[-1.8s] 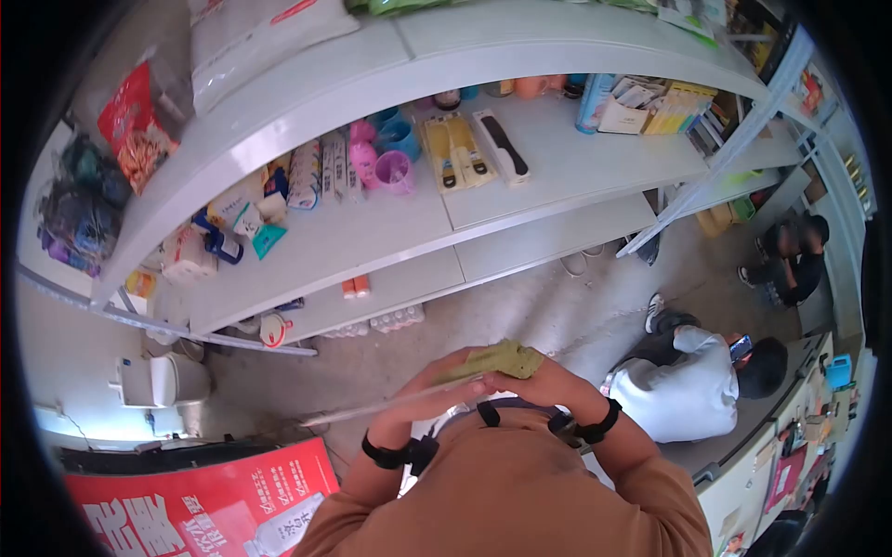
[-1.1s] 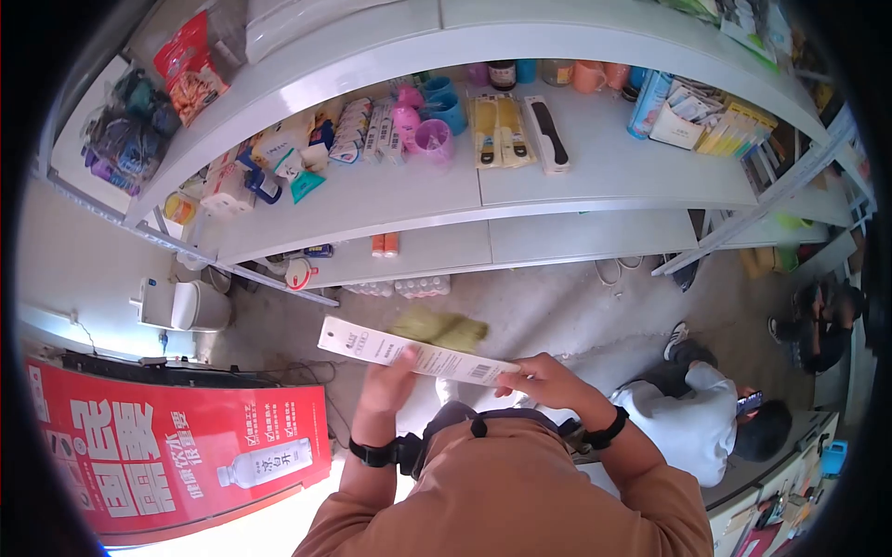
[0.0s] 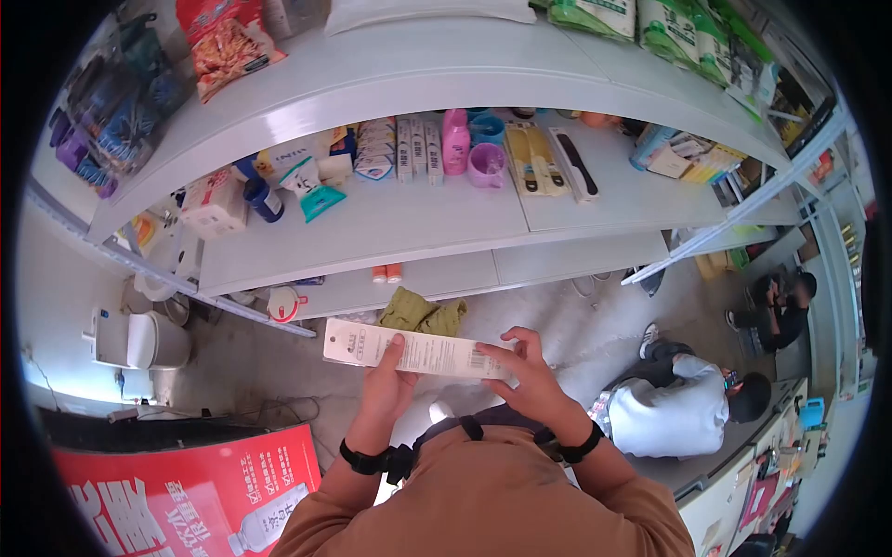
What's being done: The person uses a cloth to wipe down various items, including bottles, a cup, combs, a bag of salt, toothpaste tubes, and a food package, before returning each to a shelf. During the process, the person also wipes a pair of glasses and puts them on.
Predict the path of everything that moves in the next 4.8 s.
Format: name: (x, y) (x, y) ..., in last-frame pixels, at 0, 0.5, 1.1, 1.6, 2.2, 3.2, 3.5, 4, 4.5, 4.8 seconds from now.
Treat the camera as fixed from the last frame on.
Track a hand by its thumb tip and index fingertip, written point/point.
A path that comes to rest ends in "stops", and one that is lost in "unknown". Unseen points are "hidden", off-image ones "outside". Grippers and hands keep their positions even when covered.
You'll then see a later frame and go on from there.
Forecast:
olive green cloth: (422, 315) (500, 329) (578, 264) (536, 283) (473, 340) (444, 377) (407, 387) (411, 419) (492, 439) (541, 428)
black comb in white packaging: (415, 352) (488, 286) (575, 270) (590, 168) (578, 165) stops
thin-framed glasses: hidden hidden hidden hidden hidden hidden hidden (532, 491) (551, 419) (612, 404)
left hand: (393, 337)/(402, 324) (526, 346)/(526, 326) (575, 261)/(569, 255) (525, 281)/(521, 274) (457, 345)/(451, 332) (427, 372)/(428, 362) (384, 385)/(381, 372) (399, 402)/(404, 374) (521, 415)/(523, 409) (573, 393)/(583, 378)
right hand: (489, 384)/(483, 346) (554, 347)/(560, 360) (629, 326)/(624, 298) (619, 212)/(616, 190) (591, 199)/(588, 178) (760, 358)/(791, 336) (764, 400)/(741, 414) (566, 465)/(559, 457) (611, 402)/(590, 375) (650, 398)/(623, 393)

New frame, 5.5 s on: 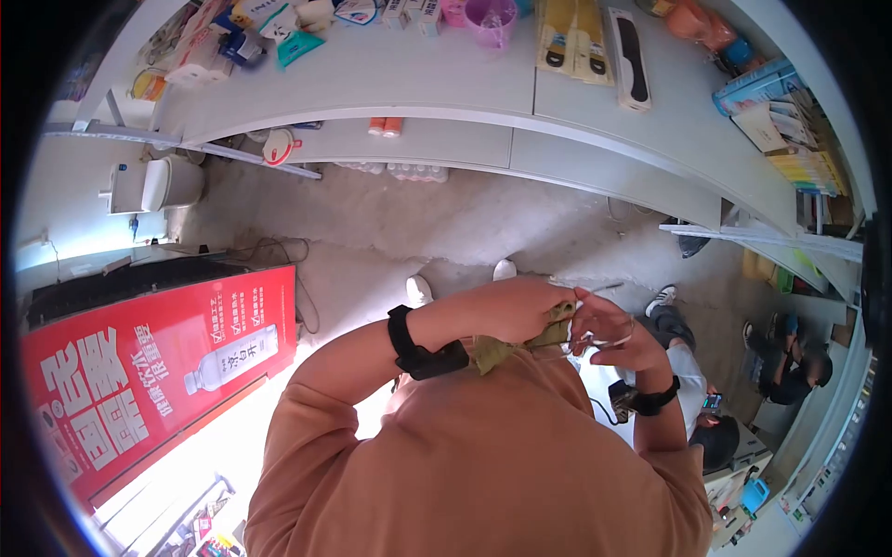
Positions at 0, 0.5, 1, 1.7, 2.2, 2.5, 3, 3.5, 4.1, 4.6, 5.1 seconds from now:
olive green cloth: (513, 341) (395, 295) (310, 314) (344, 293) (400, 283) (393, 294) (308, 259) (232, 243) (248, 224) (422, 200) (365, 200)
thin-framed glasses: (585, 326) (550, 294) (481, 333) hidden hidden hidden hidden hidden hidden hidden hidden
white and teal salt bag: (290, 36) (290, 36) (290, 36) (290, 36) (290, 36) (290, 36) (290, 36) (290, 36) (290, 36) (290, 36) (317, 55)
left hand: (551, 317)/(568, 315) (411, 261)/(422, 262) (316, 283)/(332, 284) (349, 259)/(365, 259) (404, 247)/(421, 246) (390, 253)/(408, 254) (301, 225)/(321, 224) (231, 214)/(248, 217) (246, 207)/(264, 181) (302, 134)/(306, 121) (319, 38)/(299, 39)
right hand: (596, 363)/(576, 300) (549, 292)/(547, 280) (485, 342)/(480, 327) (512, 325)/(511, 306) (540, 301)/(537, 291) (524, 278)/(518, 290) (482, 286)/(483, 288) (410, 290)/(417, 280) (436, 258)/(443, 248) (423, 195)/(424, 190) (367, 193)/(382, 186)

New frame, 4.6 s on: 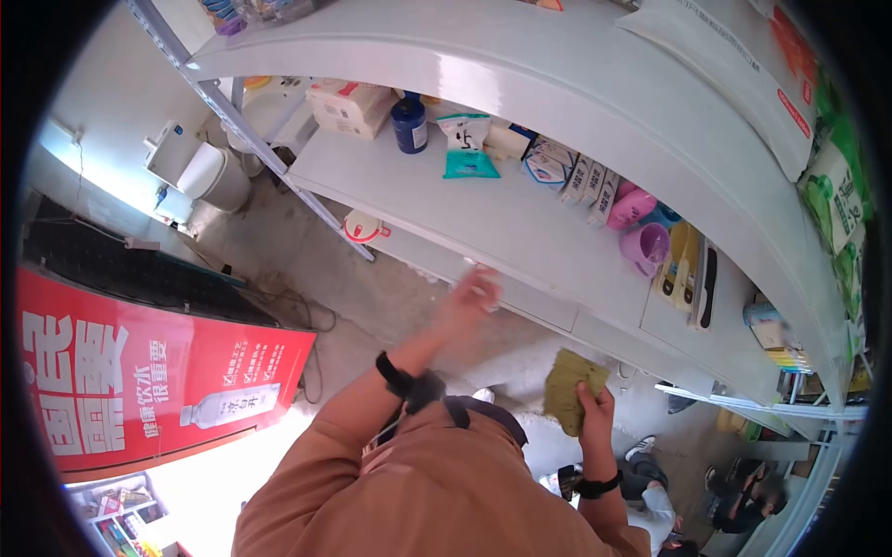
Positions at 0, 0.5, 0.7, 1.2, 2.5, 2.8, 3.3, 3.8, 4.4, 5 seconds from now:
olive green cloth: (571, 389) (553, 390) (549, 407) (549, 406) (295, 496) (334, 498) (500, 429) (517, 344) (407, 299) (437, 401)
white and teal salt bag: (468, 146) (478, 180) (469, 181) (502, 413) (290, 468) (308, 475) (437, 428) (496, 311) (422, 242) (434, 348)
left hand: (495, 294)/(494, 277) (482, 160)/(457, 144) (467, 157)/(455, 144) (498, 411)/(512, 377) (293, 456)/(316, 418) (309, 463)/(322, 392) (410, 424)/(461, 360) (490, 291)/(518, 297) (403, 206)/(441, 219) (396, 313)/(446, 317)
right hand: (576, 387)/(572, 379) (563, 389)/(566, 381) (558, 409)/(561, 402) (534, 435)/(539, 409) (287, 539)/(293, 491) (300, 520)/(314, 489) (433, 459)/(457, 408) (503, 371)/(525, 325) (386, 330)/(399, 276) (410, 437)/(424, 389)

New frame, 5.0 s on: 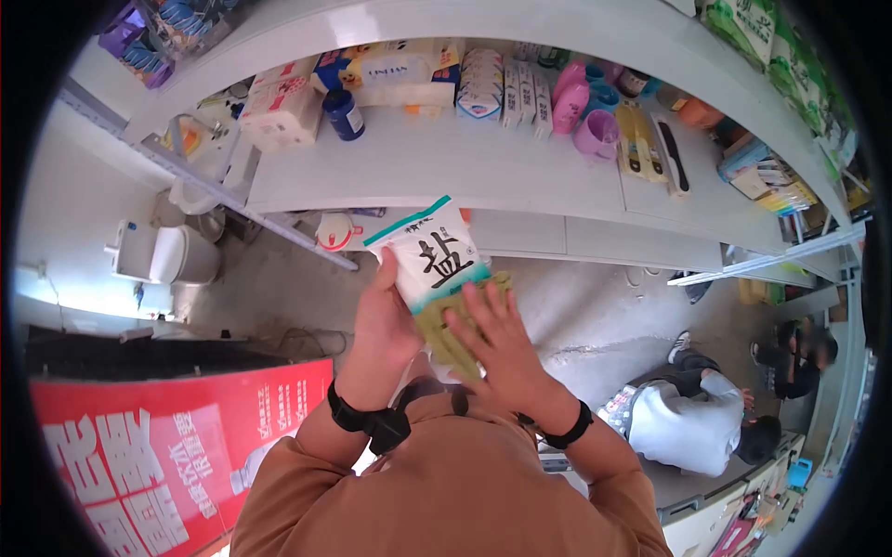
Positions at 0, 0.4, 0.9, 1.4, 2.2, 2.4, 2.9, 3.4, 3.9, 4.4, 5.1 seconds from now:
olive green cloth: (460, 323) (559, 373) (573, 352) (551, 328) (535, 305) (534, 308) (562, 259) (610, 365) (635, 370) (524, 352) (288, 236)
white and teal salt bag: (435, 265) (519, 348) (475, 283) (409, 117) (415, 98) stops
dark blue bottle: (343, 114) (343, 114) (343, 114) (343, 114) (339, 116) (349, 117) (492, 262) (578, 385) (610, 402) (506, 358) (255, 245)
left hand: (387, 247)/(436, 238) (499, 315)/(508, 289) (467, 298)/(448, 266) (400, 125)/(389, 108) (357, 113)/(318, 104) (365, 120)/(340, 116) (473, 246)/(503, 241) (557, 345)/(575, 323) (603, 420)/(556, 335) (471, 324)/(478, 282) (292, 220)/(318, 197)
right hand: (449, 376)/(443, 313) (522, 379)/(522, 348) (556, 348)/(560, 336) (544, 320)/(553, 317) (536, 297)/(537, 297) (531, 302)/(531, 302) (555, 288)/(552, 247) (593, 407)/(617, 337) (585, 427)/(585, 359) (505, 397)/(523, 330) (294, 288)/(281, 209)

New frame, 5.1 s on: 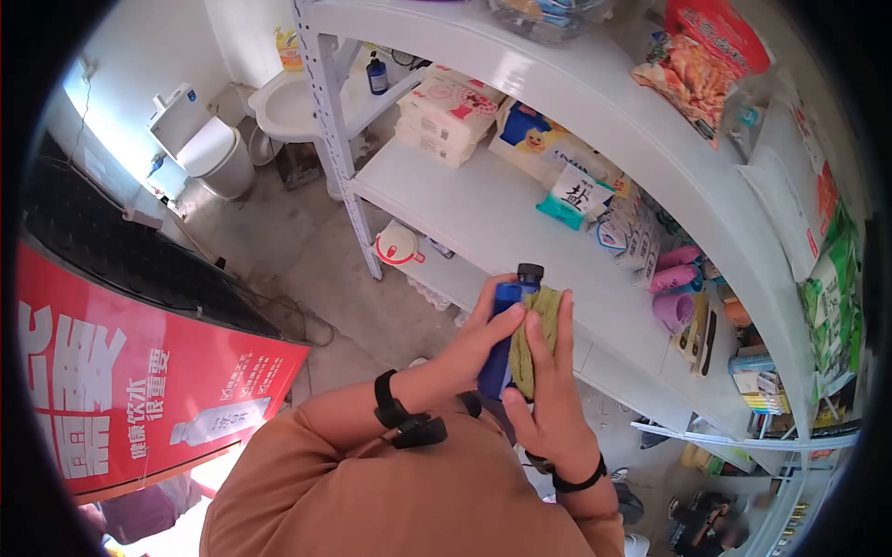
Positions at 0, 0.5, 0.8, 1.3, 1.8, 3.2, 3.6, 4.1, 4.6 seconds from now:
olive green cloth: (534, 338) (439, 336) (510, 323) (561, 315) (646, 400) (666, 437) (656, 417) (608, 470) (552, 520)
dark blue bottle: (509, 334) (440, 282) (462, 300) (535, 281) (515, 181) (523, 175) stops
white toothpaste box: (631, 246) (631, 246) (631, 246) (631, 246) (631, 246) (625, 350) (658, 418) (631, 474) (539, 535)
left hand: (518, 308)/(520, 280) (406, 246)/(450, 256) (426, 252)/(480, 244) (556, 283)/(538, 253) (533, 188)/(515, 154) (610, 362)/(601, 353) (631, 426)/(621, 414) (590, 480)/(602, 436) (520, 526)/(536, 499)
right hand: (507, 386)/(542, 310) (439, 373)/(413, 320) (489, 349)/(497, 289) (550, 338)/(569, 285) (644, 415)/(653, 383) (668, 433)/(673, 416) (637, 436)/(652, 413) (585, 485)/(598, 456) (519, 539)/(529, 502)

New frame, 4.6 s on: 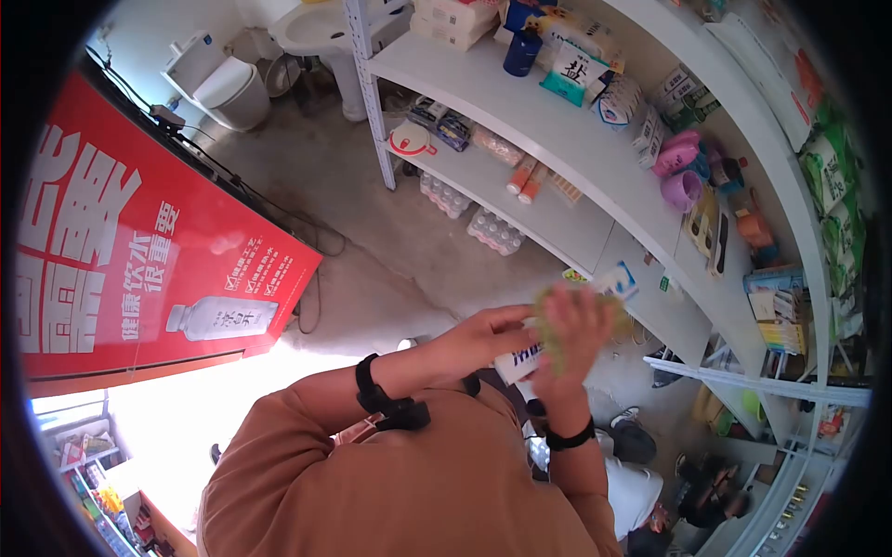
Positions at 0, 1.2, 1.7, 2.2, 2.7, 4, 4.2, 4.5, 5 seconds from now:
olive green cloth: (574, 323) (750, 293) (708, 242) (648, 239) (661, 341) (680, 315) (696, 256) (638, 237) (646, 270)
white toothpaste box: (560, 327) (703, 299) (692, 217) (610, 160) (636, 130) stops
white toothpaste box: (644, 136) (644, 136) (644, 136) (644, 136) (644, 136) (635, 214) (641, 250) (620, 267) (624, 303)
left hand: (535, 337)/(552, 310) (700, 291)/(697, 282) (676, 218)/(679, 216) (603, 154)/(600, 157) (643, 129)/(645, 110) (644, 229)/(630, 200) (647, 241)/(634, 234) (620, 243)/(603, 244) (632, 295)/(612, 274)
right hand: (535, 350)/(544, 298) (749, 301)/(748, 277) (712, 236)/(699, 214) (653, 250)/(650, 237) (659, 348)/(663, 338) (680, 321)/(680, 307) (691, 261)/(697, 242) (626, 273)/(630, 228) (633, 298)/(638, 253)

